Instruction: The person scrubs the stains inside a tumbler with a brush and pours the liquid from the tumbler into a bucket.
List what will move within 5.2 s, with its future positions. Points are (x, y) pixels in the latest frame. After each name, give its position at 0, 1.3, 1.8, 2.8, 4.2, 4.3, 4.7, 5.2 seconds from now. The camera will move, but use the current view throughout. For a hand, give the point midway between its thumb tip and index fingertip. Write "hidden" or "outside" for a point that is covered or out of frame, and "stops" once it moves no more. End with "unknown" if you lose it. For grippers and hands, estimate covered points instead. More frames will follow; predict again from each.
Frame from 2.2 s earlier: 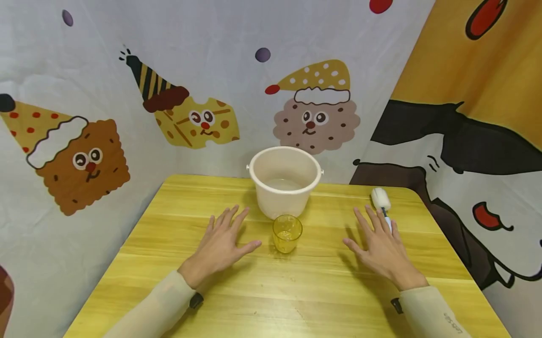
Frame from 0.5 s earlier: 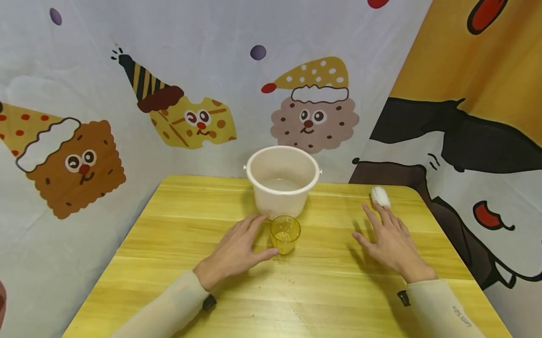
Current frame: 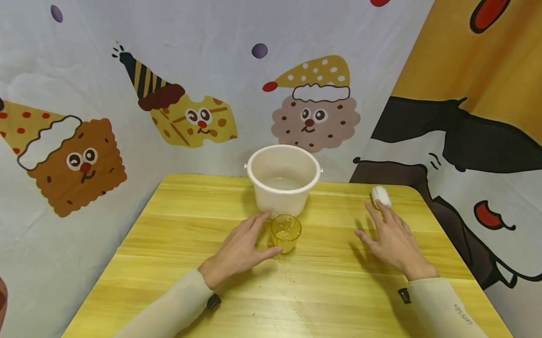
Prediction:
left hand: (277, 230) (285, 231) (287, 230) stops
right hand: (362, 216) (372, 216) (376, 217) (384, 221) (388, 224) stops

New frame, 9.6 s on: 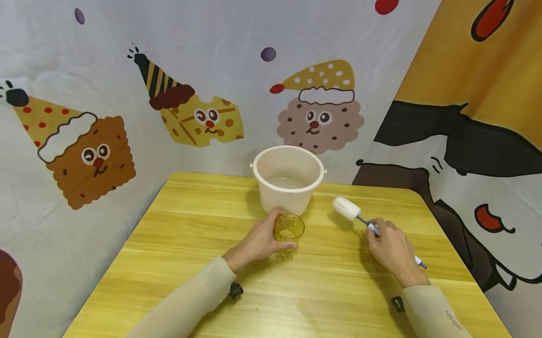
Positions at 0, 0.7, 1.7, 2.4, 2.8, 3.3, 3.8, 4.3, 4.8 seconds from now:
white sponge brush with blue handle: (376, 231) (370, 229) (361, 229) (354, 230) (350, 229) (348, 228) (345, 226) (343, 224) (340, 221)
right hand: (371, 228) (363, 226) (353, 229) (346, 228) (342, 229) (339, 227) (337, 227) (334, 226) (331, 225)

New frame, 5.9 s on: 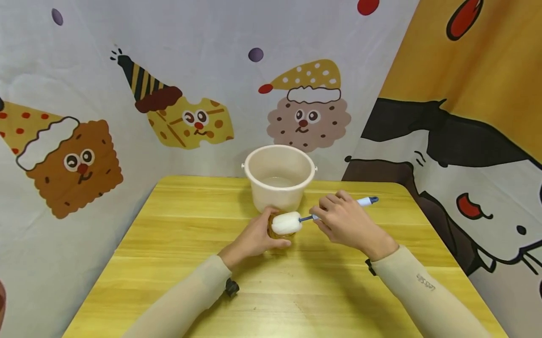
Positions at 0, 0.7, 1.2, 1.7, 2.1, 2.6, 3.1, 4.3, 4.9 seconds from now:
white sponge brush with blue handle: (322, 214) (317, 209) (314, 207) (302, 204) (299, 205) (300, 206) (302, 206) (287, 200) (293, 202)
right hand: (316, 219) (313, 212) (311, 210) (300, 208) (297, 212) (296, 211) (299, 211) (287, 206) (292, 206)

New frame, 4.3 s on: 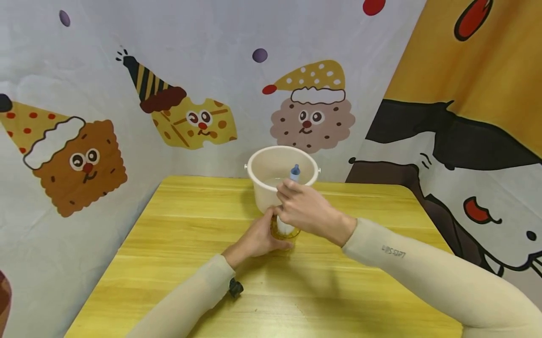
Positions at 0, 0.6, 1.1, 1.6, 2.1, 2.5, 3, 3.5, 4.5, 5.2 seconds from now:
white sponge brush with blue handle: (290, 202) (295, 204) (294, 207) (292, 209) (293, 208) (298, 207) (300, 209) (296, 211) (301, 207) (302, 208)
right hand: (290, 207) (295, 207) (292, 211) (290, 212) (292, 212) (298, 214) (300, 217) (294, 217) (299, 215) (301, 218)

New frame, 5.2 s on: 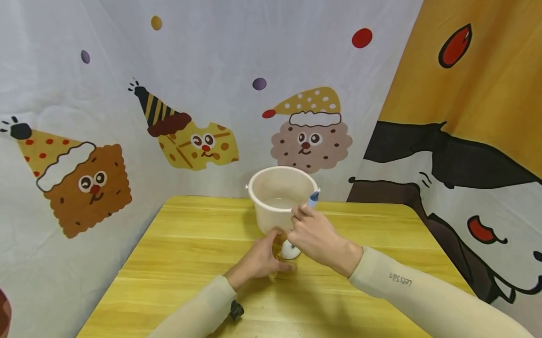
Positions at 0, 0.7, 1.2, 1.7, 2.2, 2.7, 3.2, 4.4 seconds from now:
right hand: (301, 235) (289, 234) (294, 227) (302, 227) (302, 235) (298, 236) (300, 235) (296, 233)

